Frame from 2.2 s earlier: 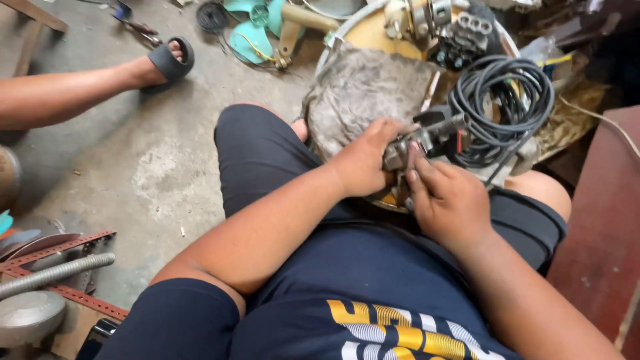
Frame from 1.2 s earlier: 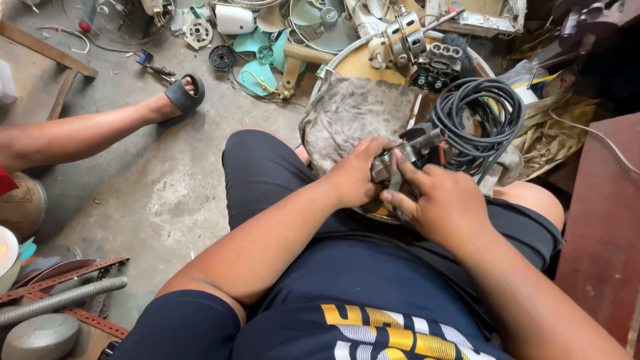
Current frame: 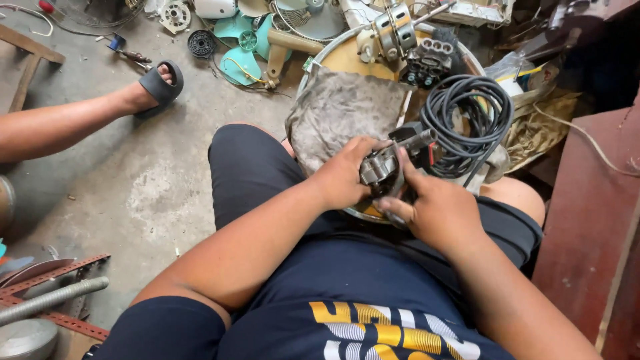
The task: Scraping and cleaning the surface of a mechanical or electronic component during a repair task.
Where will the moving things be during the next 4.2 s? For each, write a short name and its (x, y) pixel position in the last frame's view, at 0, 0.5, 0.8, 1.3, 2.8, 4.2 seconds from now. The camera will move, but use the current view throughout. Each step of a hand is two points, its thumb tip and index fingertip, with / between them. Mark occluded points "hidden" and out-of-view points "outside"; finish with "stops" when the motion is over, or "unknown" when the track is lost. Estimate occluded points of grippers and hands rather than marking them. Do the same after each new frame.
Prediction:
small brown sandpaper piece: (397, 180) (396, 168) (394, 173) (403, 164) (430, 180) (418, 205)
left hand: (376, 190)/(384, 145) (378, 188)/(386, 145) (376, 191)/(386, 148) (371, 191)/(390, 149) (426, 222)/(426, 169) (404, 206)/(419, 199)
right hand: (381, 200)/(398, 148) (381, 192)/(398, 141) (381, 195)/(395, 145) (407, 179)/(395, 174) (438, 182)/(422, 202) (446, 209)/(426, 201)

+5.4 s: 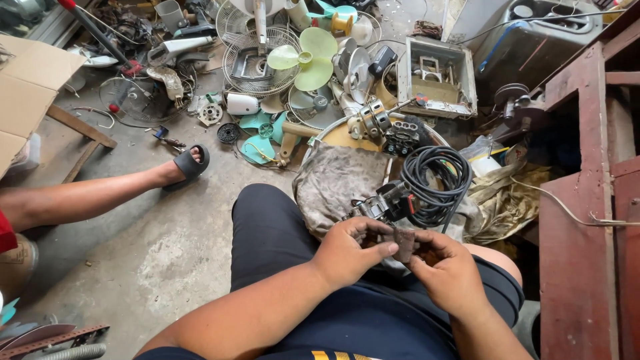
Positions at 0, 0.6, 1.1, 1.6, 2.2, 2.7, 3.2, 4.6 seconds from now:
small brown sandpaper piece: (402, 244) (389, 233) (390, 237) (398, 234) stops
left hand: (393, 245)/(390, 234) (382, 238)/(374, 219) (380, 241)/(381, 223) (390, 248)/(382, 228) (388, 244)/(386, 227) (391, 238)/(381, 235) (384, 238)/(378, 228) (383, 243)/(378, 221)
right hand: (404, 253)/(404, 236) (397, 245)/(397, 240) (398, 248)/(393, 240) (398, 240)/(402, 233) (403, 241)/(415, 247) (404, 242)/(417, 234) (399, 240)/(408, 240) (400, 236)/(409, 241)

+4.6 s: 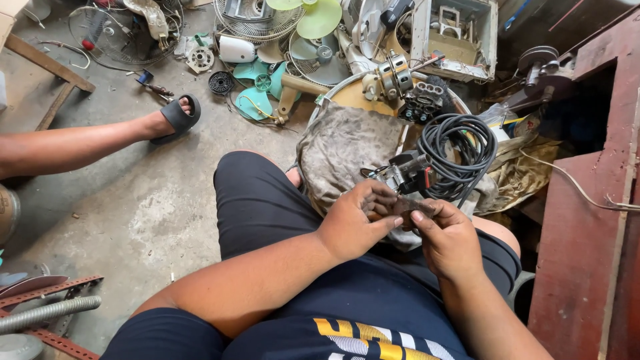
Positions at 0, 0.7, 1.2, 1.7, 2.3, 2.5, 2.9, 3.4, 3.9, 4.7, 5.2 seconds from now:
metal pump head with black switch box: (398, 176) (398, 176) (394, 179) (393, 179) (388, 177) (387, 176) (388, 180) (395, 189) (402, 180) (383, 177) (378, 177)
small brown sandpaper piece: (411, 209) (419, 181) (418, 174) (398, 173) (395, 169) (396, 166) (397, 172) (422, 194) (422, 190) (416, 182) (396, 177)
left hand: (397, 220)/(392, 196) (376, 204)/(363, 153) (399, 213)/(387, 161) (393, 210)/(390, 166) (395, 207)/(392, 164) (394, 206)/(391, 165) (394, 209)/(391, 166) (394, 222)/(391, 169) (401, 227)/(397, 167) (398, 218)/(372, 165) (393, 213)/(372, 165)
right hand: (413, 212)/(422, 218) (424, 187)/(432, 180) (419, 174)/(420, 167) (400, 177)/(396, 169) (392, 173)/(391, 171) (391, 168)/(392, 169) (392, 173)/(395, 172) (426, 193)/(425, 200) (426, 187)/(421, 185) (411, 202)/(409, 183) (398, 183)/(394, 169)

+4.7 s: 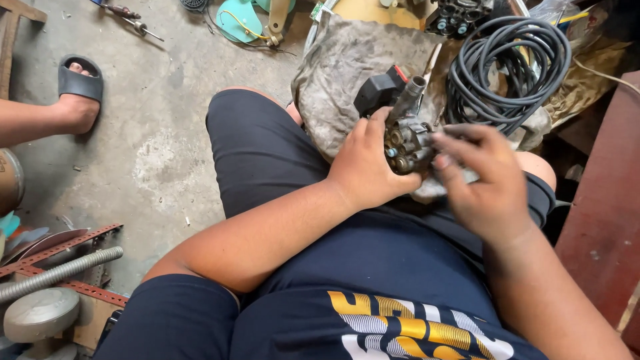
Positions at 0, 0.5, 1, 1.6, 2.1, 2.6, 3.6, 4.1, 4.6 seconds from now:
metal pump head with black switch box: (403, 128) (397, 129) (411, 109) (409, 102) (430, 111) (455, 142) (443, 164) (440, 165) (440, 159)
small brown sandpaper piece: (447, 135) (421, 131) (429, 122) (424, 106) (447, 129) (482, 169) (457, 197) (453, 200) (447, 196)
left hand: (420, 179)/(388, 110) (415, 174)/(388, 111) (428, 154)/(412, 92) (421, 148)/(409, 88) (430, 165)/(423, 96) (454, 200)/(451, 120) (422, 204)/(444, 146) stops
right hand: (439, 160)/(437, 136) (424, 138)/(419, 119) (431, 125)/(424, 111) (425, 110)/(414, 104) (451, 128)/(440, 127) (468, 177)/(498, 159) (469, 174)/(468, 166) (457, 176)/(462, 173) (448, 176)/(454, 167)

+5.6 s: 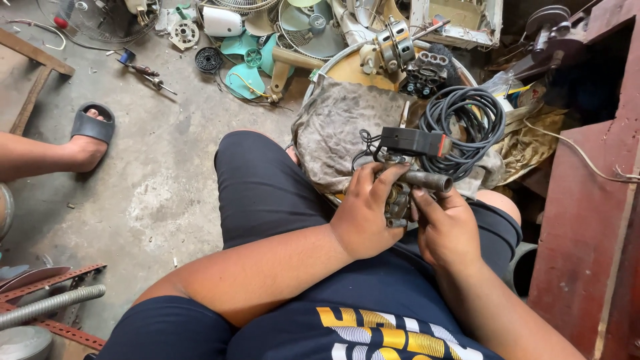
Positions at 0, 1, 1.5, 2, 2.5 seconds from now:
right hand: (413, 189)/(414, 175) (428, 187)/(428, 184) (429, 199)/(429, 198) (418, 194)/(422, 191) (416, 193)/(416, 189)

